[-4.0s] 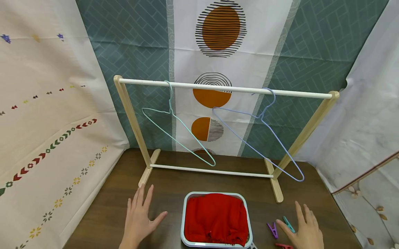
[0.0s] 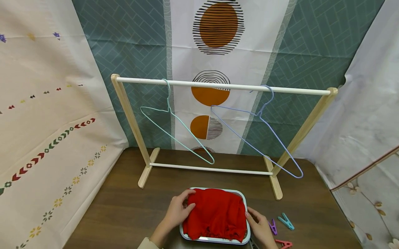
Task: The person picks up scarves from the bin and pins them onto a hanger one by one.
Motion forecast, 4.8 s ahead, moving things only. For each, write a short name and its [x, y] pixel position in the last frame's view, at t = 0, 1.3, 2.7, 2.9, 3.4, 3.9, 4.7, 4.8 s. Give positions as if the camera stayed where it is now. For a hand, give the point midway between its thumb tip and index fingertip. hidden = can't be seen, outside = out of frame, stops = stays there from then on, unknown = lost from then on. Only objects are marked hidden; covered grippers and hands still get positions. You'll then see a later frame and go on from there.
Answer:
red scarf: [214, 214] [214, 213] [207, 206] [203, 205] [192, 201] [175, 193] [151, 183] [150, 183]
left hand: [193, 200] [195, 203] [194, 189] [191, 189] [179, 184] [157, 176] [132, 163] [131, 164]

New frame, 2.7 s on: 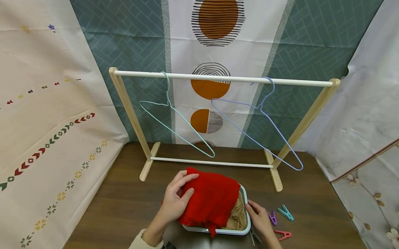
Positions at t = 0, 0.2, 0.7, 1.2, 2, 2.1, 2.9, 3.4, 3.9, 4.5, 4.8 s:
red scarf: [208, 199] [204, 198] [192, 194] [175, 187] [151, 178] [150, 178] [150, 179] [157, 178] [167, 180] stops
left hand: [195, 183] [191, 183] [179, 178] [158, 171] [132, 158] [131, 159] [134, 160] [142, 159] [151, 161] stops
right hand: [245, 203] [245, 203] [245, 203] [244, 203] [245, 203] [245, 202] [240, 176] [220, 156] [204, 145] [194, 140] [194, 140]

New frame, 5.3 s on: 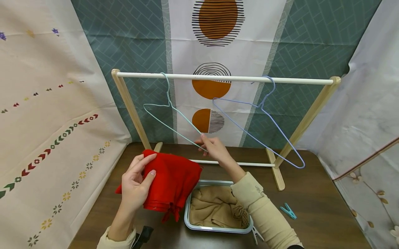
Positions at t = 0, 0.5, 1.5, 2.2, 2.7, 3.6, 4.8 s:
red scarf: [168, 181] [168, 181] [176, 173] [180, 169] [179, 162] [185, 159] [189, 165]
mint green wire hanger: [174, 118] [174, 115] [183, 133] [180, 145] [186, 144] [196, 137] [189, 147]
left hand: [153, 164] [153, 162] [157, 148] [166, 138] [180, 135] [196, 151] [191, 143]
right hand: [196, 140] [202, 140] [220, 162] [228, 180] [234, 186] [239, 180] [233, 185]

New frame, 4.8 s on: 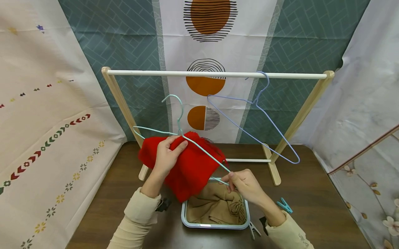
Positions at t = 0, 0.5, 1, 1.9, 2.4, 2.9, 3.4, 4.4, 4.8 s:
red scarf: [184, 163] [181, 165] [175, 170] [178, 169] [179, 169] [179, 174] [175, 173] [177, 176] [186, 168]
mint green wire hanger: [181, 146] [183, 145] [186, 143] [187, 141] [186, 142] [180, 150] [182, 147] [186, 142] [188, 138]
left hand: [185, 141] [187, 135] [190, 141] [201, 170] [211, 170] [204, 157] [214, 159] [201, 161] [208, 160]
right hand: [228, 183] [229, 184] [235, 179] [240, 175] [240, 175] [235, 179] [235, 177] [244, 163] [243, 162]

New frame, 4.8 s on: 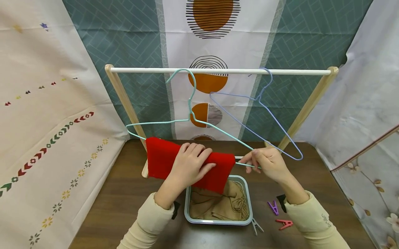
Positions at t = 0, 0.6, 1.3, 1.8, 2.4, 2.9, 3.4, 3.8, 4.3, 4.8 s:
red scarf: [189, 165] [192, 166] [196, 167] [200, 172] [203, 172] [205, 174] [206, 177] [207, 180] [206, 178] [199, 176]
mint green wire hanger: [191, 135] [195, 133] [198, 132] [200, 136] [202, 138] [205, 140] [205, 144] [205, 147] [207, 142] [202, 139]
left hand: [210, 157] [159, 144] [162, 149] [164, 160] [142, 147] [145, 132] [158, 140] [158, 145] [154, 142] [146, 141]
right hand: [246, 159] [252, 159] [256, 157] [261, 157] [264, 160] [268, 161] [269, 162] [269, 162] [264, 153] [268, 158]

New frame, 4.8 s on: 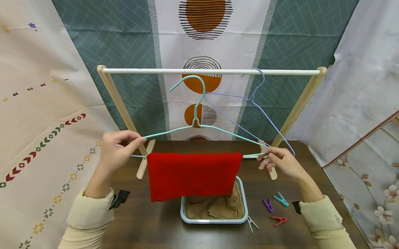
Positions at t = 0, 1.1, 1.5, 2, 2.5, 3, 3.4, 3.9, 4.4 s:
mint green wire hanger: [196, 139] [192, 135] [192, 135] [191, 133] [194, 135] stops
purple clothespin: [269, 205] [269, 205] [269, 205] [269, 205] [269, 205] [269, 202] [267, 197] [268, 187] [269, 180]
right hand: [262, 156] [267, 177] [265, 185] [265, 193] [263, 200] [264, 200] [263, 195] [264, 187] [263, 180]

